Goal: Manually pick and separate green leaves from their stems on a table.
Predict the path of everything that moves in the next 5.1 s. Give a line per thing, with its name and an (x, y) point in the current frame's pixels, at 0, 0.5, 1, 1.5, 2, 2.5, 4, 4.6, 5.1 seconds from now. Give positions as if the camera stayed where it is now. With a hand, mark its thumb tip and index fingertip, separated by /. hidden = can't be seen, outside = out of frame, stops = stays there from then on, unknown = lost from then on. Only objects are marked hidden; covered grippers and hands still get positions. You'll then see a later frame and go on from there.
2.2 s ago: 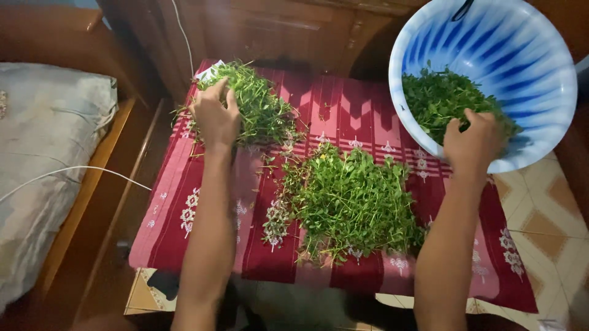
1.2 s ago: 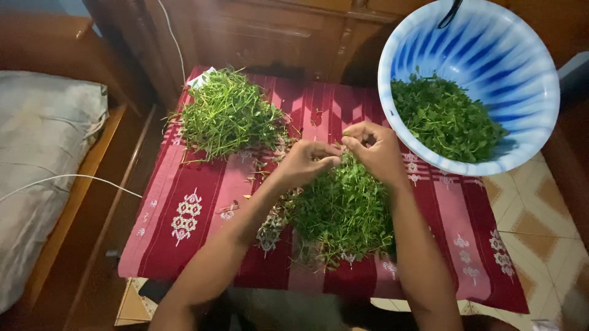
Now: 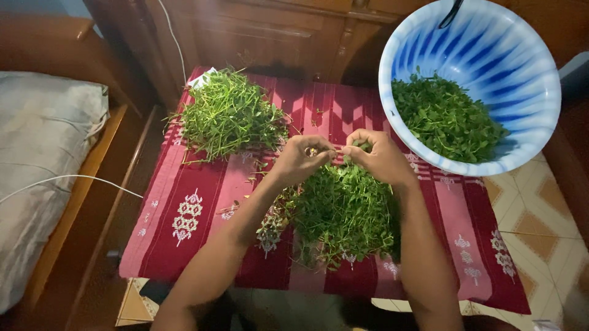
green leafy sprig: hidden hidden hidden hidden hidden (327, 127) (317, 134) (328, 143) (337, 140)
left hand: (330, 155)/(333, 155) (329, 154)/(333, 155) (217, 91)/(217, 88) (243, 91)/(244, 93) (286, 113)/(287, 116) (322, 144)/(324, 150) (296, 117)/(304, 120) (298, 118)/(306, 121) (318, 135)/(319, 150)
right hand: (344, 149)/(348, 153) (343, 149)/(345, 153) (452, 109)/(452, 108) (319, 165)/(313, 151) (306, 178)/(300, 176) (344, 144)/(332, 122) (341, 142)/(337, 140) (338, 144)/(338, 137) (343, 140)/(344, 133)

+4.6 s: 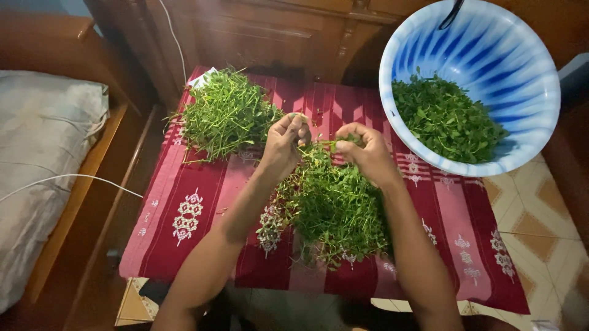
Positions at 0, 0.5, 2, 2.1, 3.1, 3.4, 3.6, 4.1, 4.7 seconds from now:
green leafy sprig: (328, 143) (337, 141) (338, 146) (336, 147) (329, 141) (312, 127) (278, 109) (289, 108) (315, 128)
left hand: (298, 118)/(306, 121) (319, 135)/(319, 150) (328, 147)/(322, 154) (327, 146)/(323, 154) (326, 144)/(325, 147) (309, 127)/(310, 135) (274, 107)/(278, 110) (283, 109)/(289, 115) (314, 125)/(315, 130)
right hand: (338, 144)/(338, 138) (343, 140)/(344, 133) (343, 143)/(344, 145) (343, 144)/(344, 146) (334, 152)/(334, 156) (385, 123)/(385, 124) (453, 121)/(466, 109) (345, 139)/(343, 126) (321, 150)/(321, 153)

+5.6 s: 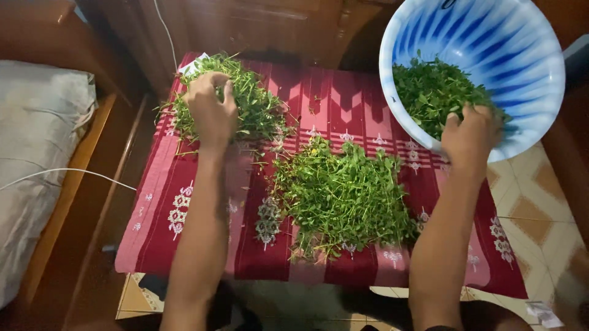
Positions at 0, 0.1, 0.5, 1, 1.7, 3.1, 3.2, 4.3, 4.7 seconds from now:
left hand: (227, 80)/(226, 79) (230, 90)/(227, 83) (222, 76)/(209, 64) (285, 100)/(284, 122) (321, 131)/(323, 127) (318, 124)/(320, 129) (319, 123)/(321, 128) (221, 81)/(218, 78) (281, 164)/(285, 162)
right hand: (453, 116)/(464, 106) (451, 115)/(460, 112) (463, 102)/(470, 100) (318, 170)/(317, 168) (339, 144)/(341, 139) (338, 139)/(341, 134) (340, 137)/(342, 136) (433, 100)/(431, 97) (311, 174)/(309, 162)

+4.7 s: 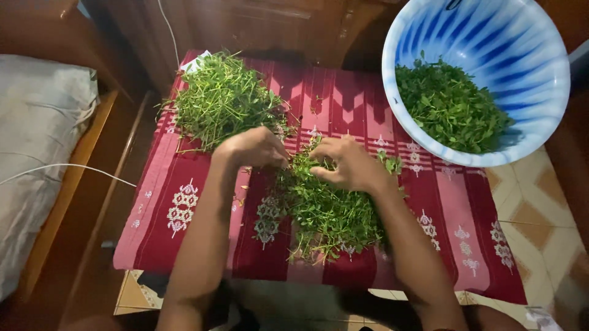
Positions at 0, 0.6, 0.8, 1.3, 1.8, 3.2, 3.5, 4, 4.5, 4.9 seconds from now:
left hand: (284, 164)/(287, 162) (311, 149)/(311, 147) (315, 147)/(318, 148) (317, 147)/(321, 152) (318, 139)/(321, 141) (324, 147)/(329, 151) (323, 150)/(327, 153) (220, 82)/(223, 79) (226, 75)/(220, 95) (296, 114)/(293, 131)
right hand: (314, 173)/(312, 161) (332, 146)/(331, 146) (330, 149)/(330, 148) (339, 143)/(336, 143) (336, 141)/(338, 140) (334, 144)/(333, 147) (331, 152)/(332, 157) (464, 105)/(467, 104) (410, 108)/(412, 99) (349, 152)/(353, 144)

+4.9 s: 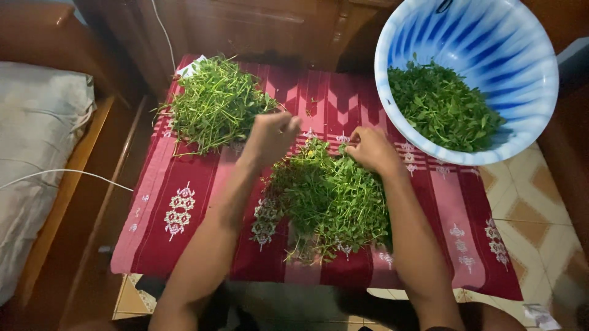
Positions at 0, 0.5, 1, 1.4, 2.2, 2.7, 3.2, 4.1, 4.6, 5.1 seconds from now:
green leafy sprig: (344, 148) (346, 137) (395, 111) (350, 125) (335, 116) (330, 124) (317, 113) (340, 132) stops
left hand: (295, 115)/(292, 131) (342, 158)/(346, 151) (333, 147)/(339, 141) (330, 146)/(338, 148) (320, 128)/(323, 137) (313, 125)/(317, 137) (309, 118)/(311, 134) (326, 138)/(329, 152) (324, 143)/(329, 151) (325, 144)/(331, 151)
right hand: (347, 151)/(351, 144) (352, 141)/(348, 127) (403, 106)/(410, 97) (361, 122)/(359, 109) (345, 141)/(358, 104) (336, 139)/(340, 141) (338, 141)/(342, 148) (347, 133)/(346, 133) stops

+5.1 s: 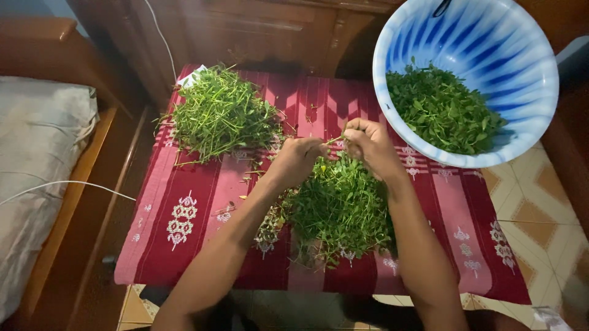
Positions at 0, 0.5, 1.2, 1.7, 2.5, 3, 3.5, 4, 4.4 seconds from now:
green leafy sprig: hidden hidden hidden (306, 151) (314, 140) hidden hidden hidden hidden
green leafy sprig: hidden hidden hidden hidden hidden hidden hidden (305, 146) (302, 128)
left hand: (320, 147)/(327, 153) (206, 81)/(211, 78) (264, 112)/(266, 116) (291, 162)/(302, 159) (306, 143)/(307, 141) (211, 92)/(213, 89) (284, 129)/(286, 134) (297, 157)/(296, 157) (294, 137)/(297, 136)
right hand: (345, 133)/(344, 135) (449, 102)/(452, 102) (322, 155)/(318, 150) (317, 164)/(313, 159) (319, 144)/(322, 144) (435, 107)/(438, 103) (396, 108)/(397, 106) (328, 156)/(323, 147) (337, 149)/(334, 144)

